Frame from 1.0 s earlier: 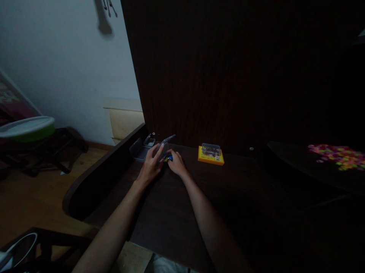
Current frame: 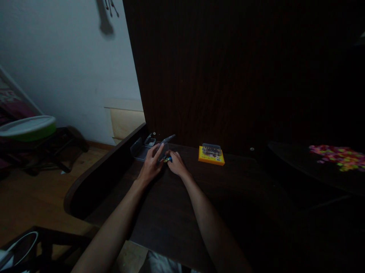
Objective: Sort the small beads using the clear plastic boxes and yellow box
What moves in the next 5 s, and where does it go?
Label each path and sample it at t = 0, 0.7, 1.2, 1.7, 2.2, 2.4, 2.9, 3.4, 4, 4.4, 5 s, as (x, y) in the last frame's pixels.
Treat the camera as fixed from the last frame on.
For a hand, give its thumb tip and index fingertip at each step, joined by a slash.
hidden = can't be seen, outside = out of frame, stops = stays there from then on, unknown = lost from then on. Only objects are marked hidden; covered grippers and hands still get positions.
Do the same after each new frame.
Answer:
clear hinged plastic box: (163, 147) (158, 147) (151, 146) (156, 144) (167, 143) stops
left hand: (163, 159)/(163, 144) (160, 158)/(158, 141) (156, 154)/(144, 140) (159, 151)/(148, 140) (165, 151)/(161, 148) (165, 149)/(162, 149) (162, 148)/(160, 150) (161, 149)/(163, 145) (147, 158)/(151, 151) (164, 166)/(164, 152) (175, 166)/(175, 152)
right hand: (169, 161)/(163, 156) (170, 161)/(166, 158) (161, 165)/(159, 159) (162, 165)/(161, 157) (162, 164)/(162, 157) (162, 164)/(163, 158) (162, 163)/(162, 158) (163, 163)/(162, 157) (164, 164)/(162, 159) (171, 153)/(168, 151) (180, 147)/(174, 148)

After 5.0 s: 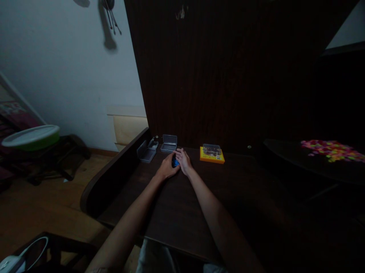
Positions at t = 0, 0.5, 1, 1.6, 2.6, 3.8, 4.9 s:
clear hinged plastic box: (212, 149) (212, 149) (211, 149) (212, 152) (193, 172) (191, 170) (194, 173)
left hand: (178, 166)/(177, 153) (181, 165)/(180, 156) (180, 162)/(181, 159) (181, 161)/(182, 156) (195, 180)/(195, 165) (193, 179)/(192, 165) (193, 183)/(193, 169)
right hand: (182, 148)/(176, 150) (184, 153)/(180, 154) (216, 155)/(212, 147) (211, 156)/(212, 152) (195, 181)/(191, 170) (194, 180)/(192, 170) (195, 181)/(189, 174)

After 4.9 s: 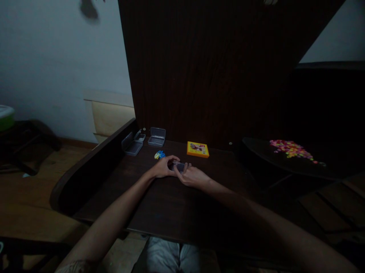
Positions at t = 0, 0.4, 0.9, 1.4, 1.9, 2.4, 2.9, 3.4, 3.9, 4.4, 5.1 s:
clear hinged plastic box: (180, 167) (179, 167) (182, 159) (174, 151) (169, 146) (171, 145) (179, 144) (169, 145) (169, 146) (167, 147) (164, 150)
left hand: (179, 176)/(180, 162) (179, 178)/(180, 162) (177, 167)/(176, 151) (164, 150)/(161, 145) (160, 144)/(155, 140) (161, 145)/(157, 141) (169, 159)/(165, 148) (167, 158)/(164, 148) (165, 156)/(161, 150) stops
right hand: (181, 174)/(175, 167) (180, 176)/(176, 166) (190, 152)/(185, 148) (190, 144)/(182, 145) (173, 148)/(172, 148) (171, 150)/(170, 149) (178, 148)/(179, 147) (170, 148)/(171, 147) (167, 150)/(168, 149) (165, 151)/(167, 149) (164, 153)/(163, 148)

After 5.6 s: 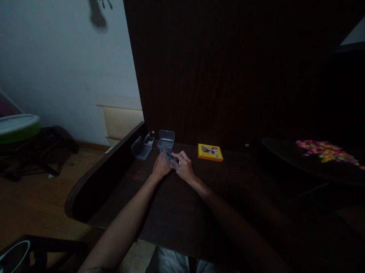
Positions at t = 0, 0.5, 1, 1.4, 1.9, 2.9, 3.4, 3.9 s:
clear hinged plastic box: (170, 158) (176, 154) (180, 150) (185, 147) (184, 145) stops
left hand: (173, 160)/(170, 156) (175, 159)/(170, 153) (179, 161)/(177, 155) (177, 159)/(177, 156) (178, 160)/(178, 154) (177, 160)/(178, 158) stops
right hand: (172, 160)/(170, 155) (178, 156)/(176, 151) (187, 154)/(184, 149) (191, 145)/(188, 144) (190, 145)/(189, 145) (186, 153)/(183, 151) (188, 153)/(186, 151) (204, 153)/(204, 148)

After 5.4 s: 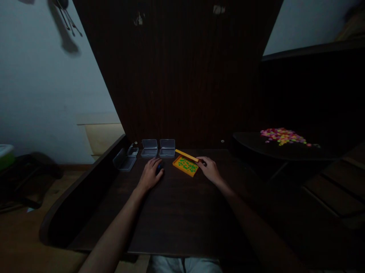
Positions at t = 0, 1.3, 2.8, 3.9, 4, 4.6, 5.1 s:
yellow hinged box: (186, 164) (189, 166) (189, 160) (171, 151) (168, 152) (162, 153) (165, 154)
left hand: (162, 169)/(163, 161) (183, 194)/(176, 162) (176, 179)/(167, 157) (161, 168)/(155, 158) (161, 168)/(155, 156) (158, 167)/(156, 161) (160, 163)/(156, 159)
right hand: (198, 161)/(196, 160) (204, 159)/(203, 159) (194, 163)/(192, 162) (172, 154)/(173, 154) (170, 156)/(172, 154) (163, 159)/(167, 154) (165, 158)/(168, 153)

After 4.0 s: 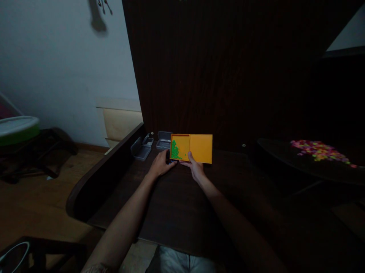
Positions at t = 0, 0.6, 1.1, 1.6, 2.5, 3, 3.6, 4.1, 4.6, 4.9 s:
left hand: (175, 162)/(170, 149) (172, 161)/(170, 154) (176, 157)/(171, 152) (175, 155)/(173, 151) (170, 145)/(172, 150) (170, 148)/(172, 150) (170, 152)/(174, 149) stops
right hand: (188, 151)/(188, 150) (181, 153)/(183, 149) (183, 153)/(184, 148) (184, 153)/(185, 149) (183, 155)/(184, 152) (183, 156)/(185, 153) (184, 155)/(183, 155) stops

